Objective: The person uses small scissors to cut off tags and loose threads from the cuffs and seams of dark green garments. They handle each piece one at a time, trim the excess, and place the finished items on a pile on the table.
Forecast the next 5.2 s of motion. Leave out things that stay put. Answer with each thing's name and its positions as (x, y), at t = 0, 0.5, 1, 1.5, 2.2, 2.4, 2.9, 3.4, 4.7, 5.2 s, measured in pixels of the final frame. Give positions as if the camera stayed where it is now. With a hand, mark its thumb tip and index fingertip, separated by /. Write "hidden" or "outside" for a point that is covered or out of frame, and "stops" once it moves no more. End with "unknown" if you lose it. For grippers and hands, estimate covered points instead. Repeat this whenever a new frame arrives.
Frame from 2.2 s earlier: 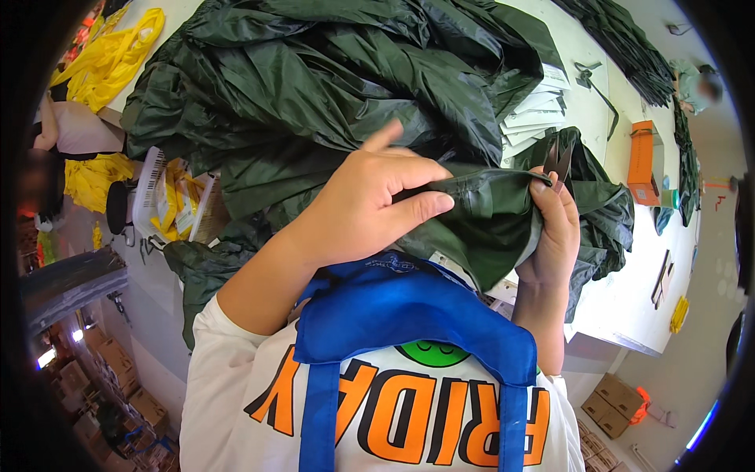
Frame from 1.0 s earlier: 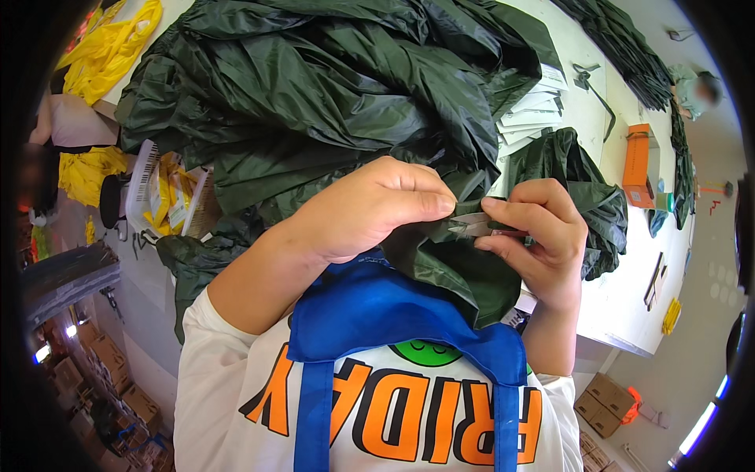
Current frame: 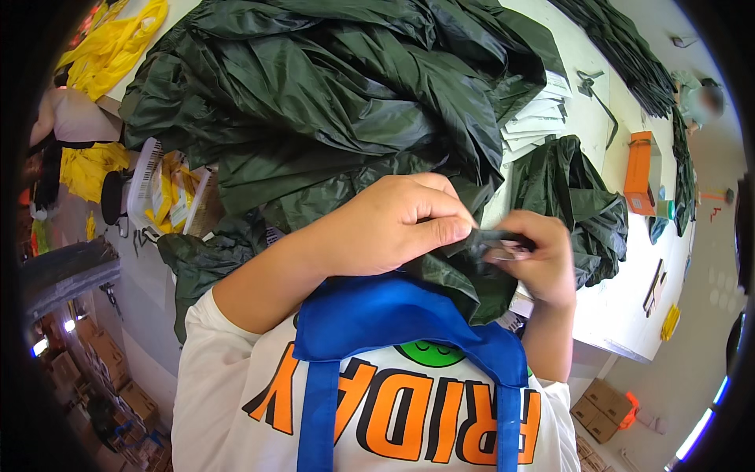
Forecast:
small metal thread snips: (505, 250) (555, 253) (425, 228) (451, 225) (544, 210) (531, 216) (506, 226) hidden hidden (559, 214)
dark green rain pants: (460, 248) (468, 188) (462, 193) (462, 212) (491, 225) (538, 230) (556, 204) (556, 204) (556, 204) hidden
dark green rain pants: hidden hidden hidden hidden hidden (309, 92) (321, 101) (332, 164) (409, 93) (449, 131)
left hand: (457, 221)/(459, 220) (381, 209)/(393, 190) (371, 205)/(389, 197) (409, 212)/(413, 208) (418, 219)/(440, 184) (364, 172)/(360, 132) (275, 98)/(263, 98) (412, 253)/(421, 243) (472, 204)/(466, 198) (238, 30)/(286, 19)
right hand: (510, 255)/(515, 225) (584, 235)/(577, 224) (418, 233)/(421, 222) (431, 234)/(443, 207) (530, 224)/(519, 227) (573, 264)/(575, 267) (505, 225)/(500, 214) (390, 207)/(402, 162) (452, 135)/(476, 91) (548, 213)/(547, 205)

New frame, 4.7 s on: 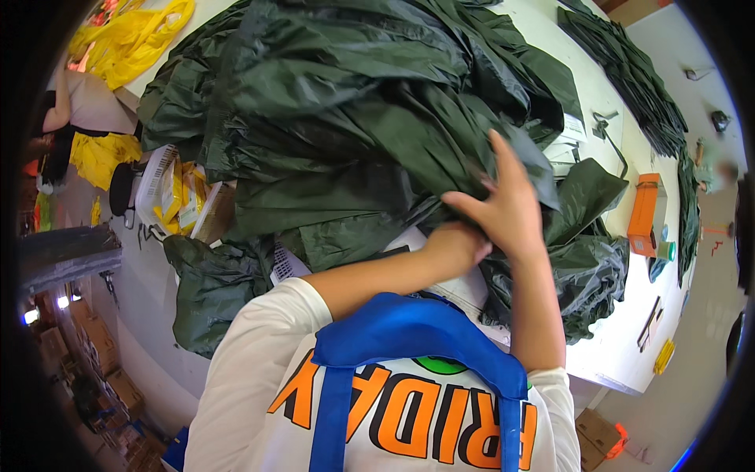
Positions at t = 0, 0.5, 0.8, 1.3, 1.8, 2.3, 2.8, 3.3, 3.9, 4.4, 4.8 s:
small metal thread snips: hidden (562, 267) (569, 294) hidden hidden hidden hidden hidden hidden hidden hidden
dark green rain pants: (436, 142) (469, 181) (474, 172) (453, 175) (443, 171) (606, 248) (581, 270) (581, 270) hidden hidden hidden
dark green rain pants: hidden hidden hidden hidden hidden (351, 200) (350, 212) (432, 204) (495, 215) (447, 212) (447, 212)
dark green rain pants: hidden hidden hidden hidden hidden hidden hidden hidden (348, 132) (348, 132) (340, 110)
left hand: (482, 249)/(477, 243) (273, 57)/(322, 49) (383, 117)/(350, 79) (404, 149)/(379, 120) (380, 159)/(364, 148) (252, 135)/(210, 98) (426, 323)/(447, 223) (332, 245)/(316, 169) (345, 177)/(329, 143) (255, 150)/(244, 144) (240, 89)/(268, 52)
right hand: (472, 189)/(500, 148) (552, 265)/(552, 258) (556, 297)/(561, 293) (499, 206)/(508, 179) (500, 205)/(528, 175) (657, 302)/(659, 300) (479, 292)/(512, 201) (583, 224)/(587, 216) (673, 326)/(671, 318) (623, 250)/(620, 234) (394, 195)/(455, 103)

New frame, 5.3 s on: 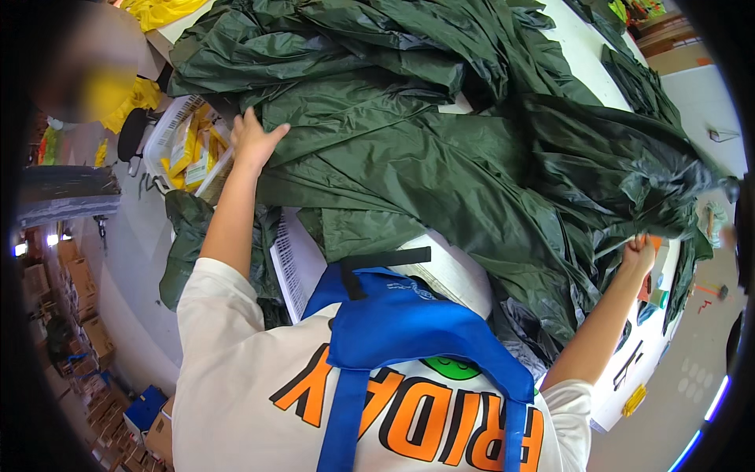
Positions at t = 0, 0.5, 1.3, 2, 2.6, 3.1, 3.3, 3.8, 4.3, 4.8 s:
small metal thread snips: hidden hidden (497, 216) (537, 199) (470, 266) (468, 280) (479, 263) (478, 271) (451, 260) (490, 246)
dark green rain pants: (519, 142) (398, 138) (430, 182) (434, 195) (416, 191) (418, 193) (419, 194) (412, 195) (408, 190) (412, 196)
left hand: (283, 124)/(261, 106) (322, 166)/(322, 154) (381, 196)/(392, 180) (362, 205)/(393, 190) (412, 248)/(418, 207) (420, 270)/(416, 219) (415, 270)/(412, 225) (402, 248)/(411, 219) (413, 268)/(417, 229) (409, 266)/(413, 225)
right hand: (649, 232)/(647, 230) (439, 203)/(445, 173) (462, 216)/(465, 221) (519, 198)/(529, 191) (431, 264)/(436, 236) (432, 261)/(435, 251) (432, 261)/(443, 253) (460, 276)/(472, 240) (434, 280)/(463, 253) (476, 266)/(487, 238)

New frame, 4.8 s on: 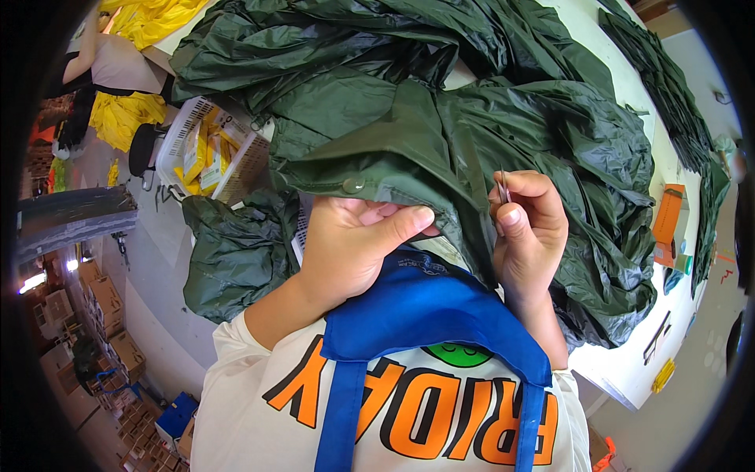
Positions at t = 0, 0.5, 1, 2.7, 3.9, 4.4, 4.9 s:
small metal thread snips: (504, 192) hidden hidden (506, 179) (474, 208) (475, 170) (464, 208)
dark green rain pants: (425, 165) (419, 171) (442, 159) (417, 146) (413, 131) stops
left hand: (422, 217)/(422, 177) (428, 236)/(434, 199) (286, 146)/(278, 144) (371, 239)/(345, 200) (415, 200)/(425, 186) (406, 188)/(408, 174) (411, 208)/(407, 180)
right hand: (492, 214)/(501, 185) (507, 217)/(510, 203) (657, 224)/(653, 218) (464, 180)/(475, 178) (439, 212)/(447, 193) (459, 191)/(448, 187) (457, 225)/(458, 194)

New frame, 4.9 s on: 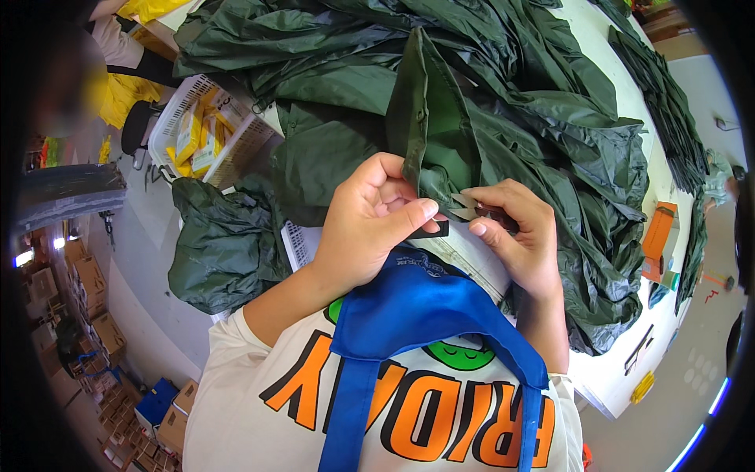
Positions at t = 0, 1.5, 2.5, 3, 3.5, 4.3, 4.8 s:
small metal thread snips: (477, 210) hidden (507, 163) (529, 170) (550, 177) (488, 218) (552, 227)
dark green rain pants: (436, 130) (540, 185) (602, 235) stops
dark green rain pants: (330, 165) (330, 165) (432, 154) (476, 158) (464, 139) (436, 154) (437, 160)
left hand: (426, 206)/(423, 177) (395, 181)/(390, 154) (442, 146)/(441, 90) (424, 153)/(421, 132) (417, 200)/(449, 189) (439, 215)/(437, 171) (446, 222)/(454, 178)
right hand: (469, 227)/(472, 196) (640, 234)/(639, 217) (467, 171)/(473, 152) (557, 154)/(529, 122) (553, 164)/(533, 155) (476, 238)/(494, 207) (492, 237)/(536, 177)

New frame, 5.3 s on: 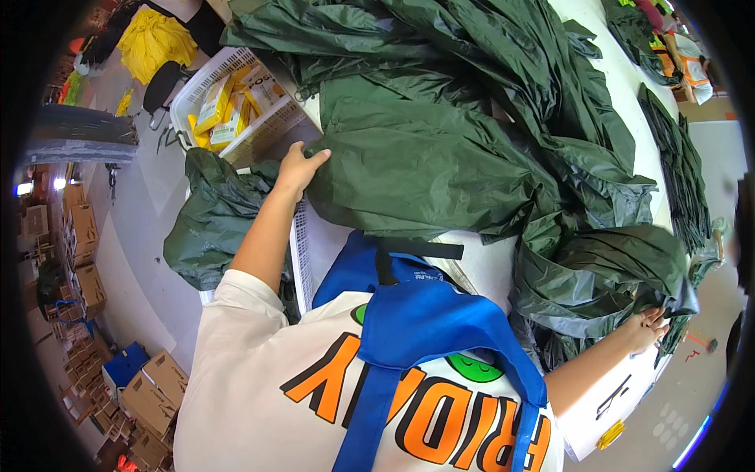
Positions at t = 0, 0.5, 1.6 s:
small metal thread snips: (534, 249) (497, 233) (604, 239)
dark green rain pants: (519, 218) (450, 206) (513, 192)
left hand: (329, 150)/(304, 139) (447, 198)/(453, 149) (448, 221)/(461, 193)
right hand: (665, 320)/(667, 307) (460, 228)/(477, 196) (585, 228)/(581, 223)

